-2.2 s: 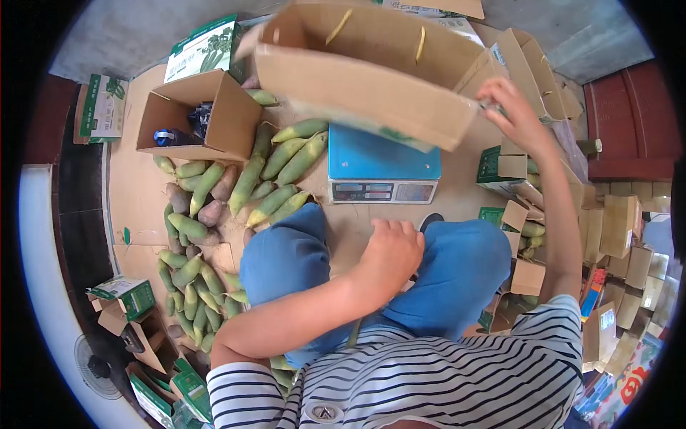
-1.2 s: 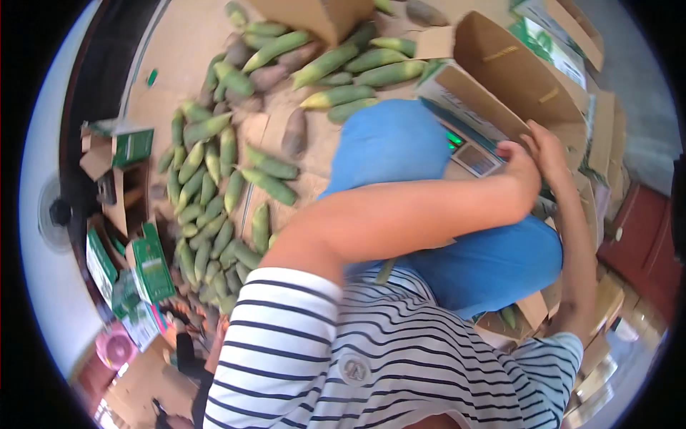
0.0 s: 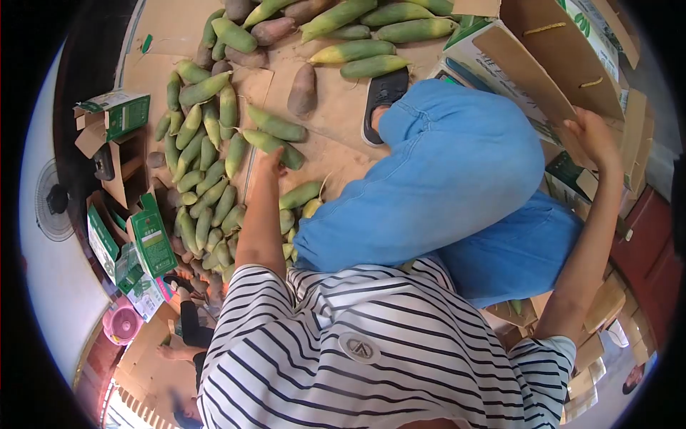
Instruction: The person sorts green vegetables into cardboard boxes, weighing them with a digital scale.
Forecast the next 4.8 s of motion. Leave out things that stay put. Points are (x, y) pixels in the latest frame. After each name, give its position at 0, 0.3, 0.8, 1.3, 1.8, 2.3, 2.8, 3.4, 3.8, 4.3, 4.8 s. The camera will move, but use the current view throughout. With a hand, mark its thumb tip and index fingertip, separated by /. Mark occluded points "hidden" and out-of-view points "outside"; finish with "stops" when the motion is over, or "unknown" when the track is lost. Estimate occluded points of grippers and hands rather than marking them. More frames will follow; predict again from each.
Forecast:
open cardboard box with yellow handles: (541, 70) (550, 70) (563, 74) (561, 81) (552, 86) (558, 78) (562, 77) (597, 113) (597, 113) (572, 83) (542, 69)
green radish: (273, 148) (276, 145) outside (528, 70) stops
green radish: (278, 124) (278, 124) (278, 124) (278, 124) (268, 125) (270, 121) (275, 116) outside (523, 69) (529, 61) (529, 61)
green and white printed carton: hidden hidden hidden hidden hidden hidden hidden (599, 359) (614, 272) (600, 259) hidden
left hand: (283, 144)/(281, 151) (293, 136)/(295, 143) (407, 63)/(390, 30) (358, 56)/(347, 47) (285, 119)/(279, 123) (286, 115)/(287, 122) (291, 110)/(296, 117) (430, 30)/outside (553, 82)/(552, 60) (534, 74)/(535, 66) (586, 247)/(594, 238)
right hand: (569, 122)/(570, 116) (570, 123)/(573, 116) (571, 130)/(575, 124) (571, 131)/(572, 125) (572, 130)/(574, 122) (572, 128)/(575, 118) (570, 132)/(573, 129) (590, 141)/(594, 129) (618, 299)/(628, 312) (599, 302)/(590, 299) unknown

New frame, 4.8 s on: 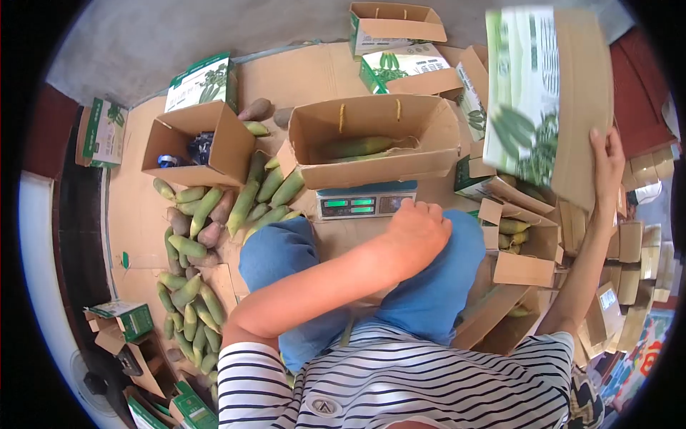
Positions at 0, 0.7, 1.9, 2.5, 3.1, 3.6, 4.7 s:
green and white printed carton: (547, 102) (303, 51) (320, 57) stops
green and white printed carton: hidden hidden hidden hidden (531, 271) (531, 271) (533, 89)
left hand: (429, 239)/(431, 228) (394, 226)/(392, 211) (383, 245)/(388, 220) (393, 223)/(394, 204) (266, 290)/(253, 294) (266, 288)/(247, 280) (411, 218)/(411, 198)
right hand: (594, 130)/(590, 127) (310, 37)/(316, 32) (348, 137)/(343, 128) (369, 166)/(366, 157) (381, 167)/(378, 161) (466, 148)/(469, 124) (530, 122)/(529, 117)

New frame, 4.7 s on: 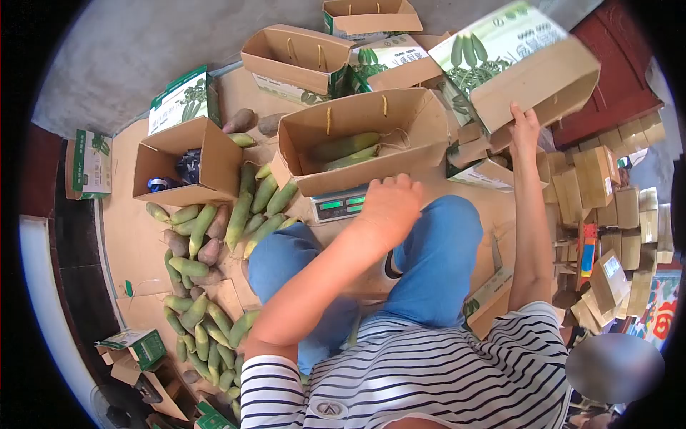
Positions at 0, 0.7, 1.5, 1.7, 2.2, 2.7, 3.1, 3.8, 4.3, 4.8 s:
green and white printed carton: (514, 70) (277, 47) (231, 81) (235, 89) (257, 105) stops
left hand: (408, 212)/(406, 192) (395, 195)/(393, 183) (407, 207)/(402, 181) (408, 210)/(401, 181) (384, 215)/(378, 195) (393, 217)/(388, 201) (379, 222)/(375, 201) (380, 197)/(371, 179) (274, 218)/(245, 181) (372, 231)/(372, 195)
right hand: (514, 102)/(513, 98) (307, 19)/(315, 10) (234, 88)/(236, 84) (248, 102)/(246, 98) (233, 97)/(218, 50) (396, 176)/(355, 101) (430, 123)/(403, 61) (331, 179)/(324, 165) (337, 371)/(313, 360) (364, 383)/(336, 373)

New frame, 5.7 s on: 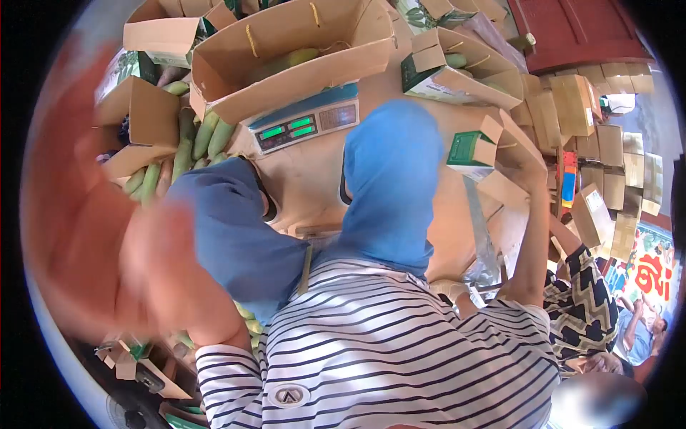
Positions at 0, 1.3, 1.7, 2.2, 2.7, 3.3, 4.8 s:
green and white printed carton: (495, 150) outside outside stops
printed carton filled with green radishes: (461, 73) (461, 73) (472, 90) (484, 185) (479, 241) hidden hidden
purple-brown radish: (198, 230) (198, 230) (198, 230) (198, 230) (198, 230) (198, 230) (212, 227)
left hand: (217, 133)/(205, 52) (256, 57)/(249, 32) (298, 54)/(293, 32) (288, 65)/(286, 41) (283, 87)/(272, 67) (275, 80)/(269, 61) (220, 229)/(214, 240)
right hand: (518, 171)/(523, 156) outside (468, 120)/(470, 118) (487, 221)/(490, 221) (504, 213)/(507, 216) (295, 79)/(300, 67) (295, 80)/(297, 73)

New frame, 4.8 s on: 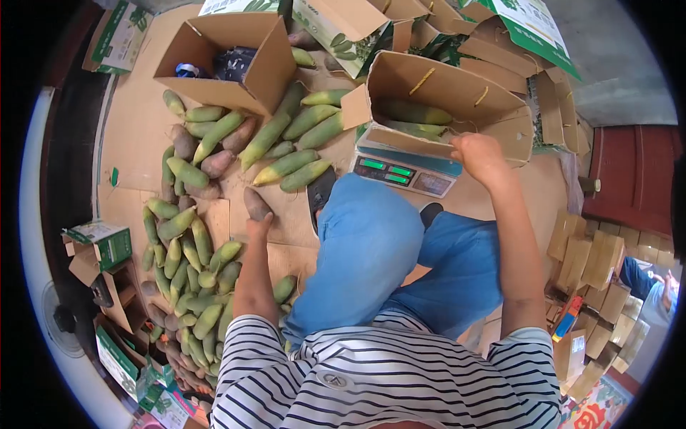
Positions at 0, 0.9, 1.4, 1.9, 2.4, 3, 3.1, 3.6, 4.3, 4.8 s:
purple-brown radish: (257, 205) (417, 101) (433, 123) stops
green and white printed carton: hidden (607, 379) (607, 379) (543, 227) (539, 229) (554, 181) (552, 174) (547, 180) stops
green radish: (284, 290) (275, 275) (271, 266) (264, 269) (263, 245) (256, 188) (244, 182) (396, 84) (407, 109) (407, 109)
left hand: (270, 215)/(256, 220) (419, 141)/(402, 90) (296, 277)/(289, 268) (288, 268)/(280, 255) (276, 255)/(263, 240) (267, 211)/(243, 197) (257, 211)/(234, 194) (457, 123)/(442, 73) (435, 187)/(434, 158) (320, 225)/(316, 215)
right hand: (455, 154)/(458, 149) (460, 165)/(457, 165) (471, 167)/(468, 156) (524, 247)/(535, 238) (533, 248)/(538, 240) (545, 193)/(548, 189) (542, 189)/(546, 182) (531, 197)/(536, 182) (469, 160)/(466, 156) (468, 159)/(464, 156)

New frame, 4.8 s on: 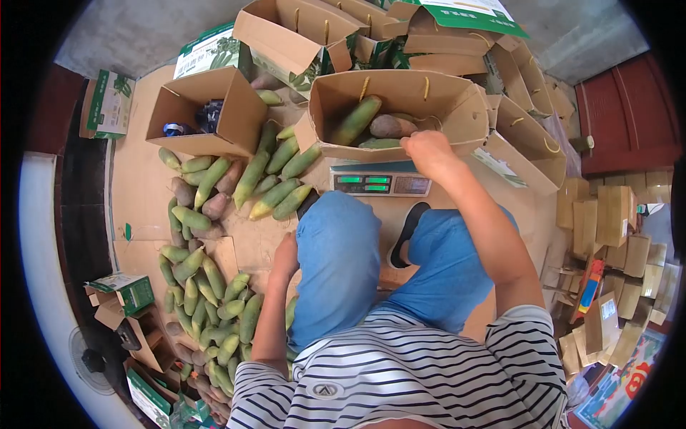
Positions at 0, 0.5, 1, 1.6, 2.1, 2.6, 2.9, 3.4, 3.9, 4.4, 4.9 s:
green radish: hidden hidden (286, 324) (285, 319) (256, 252) (366, 113) (390, 147) (401, 139) (412, 139) (418, 140) (403, 140)
left hand: (304, 241)/(300, 234) (312, 260)/(312, 254) (304, 302)/(297, 298) (302, 309)/(293, 298) (259, 258)/(239, 252) (310, 146)/(286, 126) (323, 217)/(317, 194) (312, 229)/(317, 210) (305, 223)/(309, 214) (296, 229)/(301, 224) (294, 285)/(295, 278)

